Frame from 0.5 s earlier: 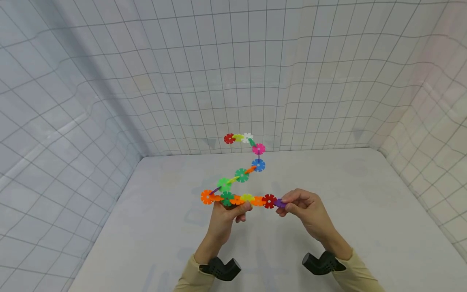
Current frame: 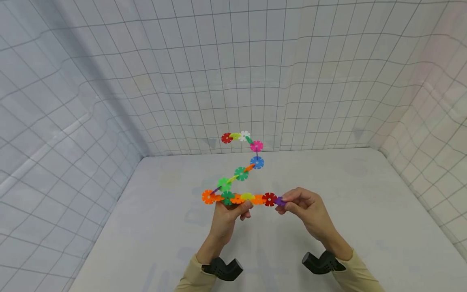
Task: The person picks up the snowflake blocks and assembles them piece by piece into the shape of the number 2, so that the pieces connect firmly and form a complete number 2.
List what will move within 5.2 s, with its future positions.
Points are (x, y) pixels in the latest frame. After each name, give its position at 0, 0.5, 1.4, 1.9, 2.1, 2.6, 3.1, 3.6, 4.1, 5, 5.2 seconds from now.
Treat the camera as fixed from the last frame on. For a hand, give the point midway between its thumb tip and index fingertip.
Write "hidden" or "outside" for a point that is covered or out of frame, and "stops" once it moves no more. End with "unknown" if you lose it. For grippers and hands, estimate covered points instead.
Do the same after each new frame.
multicolored snowflake block number 2: (241, 174) (245, 174) (238, 172) (238, 171) (239, 172) (240, 172) (246, 175) (250, 176) (243, 184) (233, 182) (232, 181)
purple snowflake block: (281, 202) (279, 201) (283, 196) (280, 201) (279, 209) (282, 216) stops
left hand: (243, 202) (244, 201) (240, 198) (241, 198) (241, 198) (241, 198) (246, 202) (251, 203) (258, 207) (251, 205) (250, 205)
right hand: (276, 205) (276, 205) (276, 197) (271, 200) (269, 209) (270, 205) (272, 201) (273, 200) (266, 203) (272, 207) (277, 217)

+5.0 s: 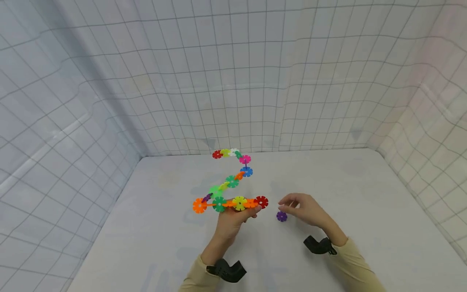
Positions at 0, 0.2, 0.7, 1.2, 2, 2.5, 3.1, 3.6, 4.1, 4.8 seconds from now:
multicolored snowflake block number 2: (232, 182) (232, 182) (231, 181) (231, 181) (233, 182) (234, 184) (235, 182) (238, 184) (236, 184) (243, 195)
purple snowflake block: (282, 217) (281, 216) (278, 210) (281, 202) (275, 206) (275, 206) (275, 209) (275, 209) (275, 209) (279, 214)
left hand: (250, 206) (250, 206) (249, 206) (250, 207) (253, 209) (253, 208) (255, 211) (255, 213) (255, 210) (261, 216)
right hand: (271, 207) (276, 217) (273, 212) (273, 201) (267, 202) (271, 204) (271, 208) (271, 209) (266, 212) (269, 217)

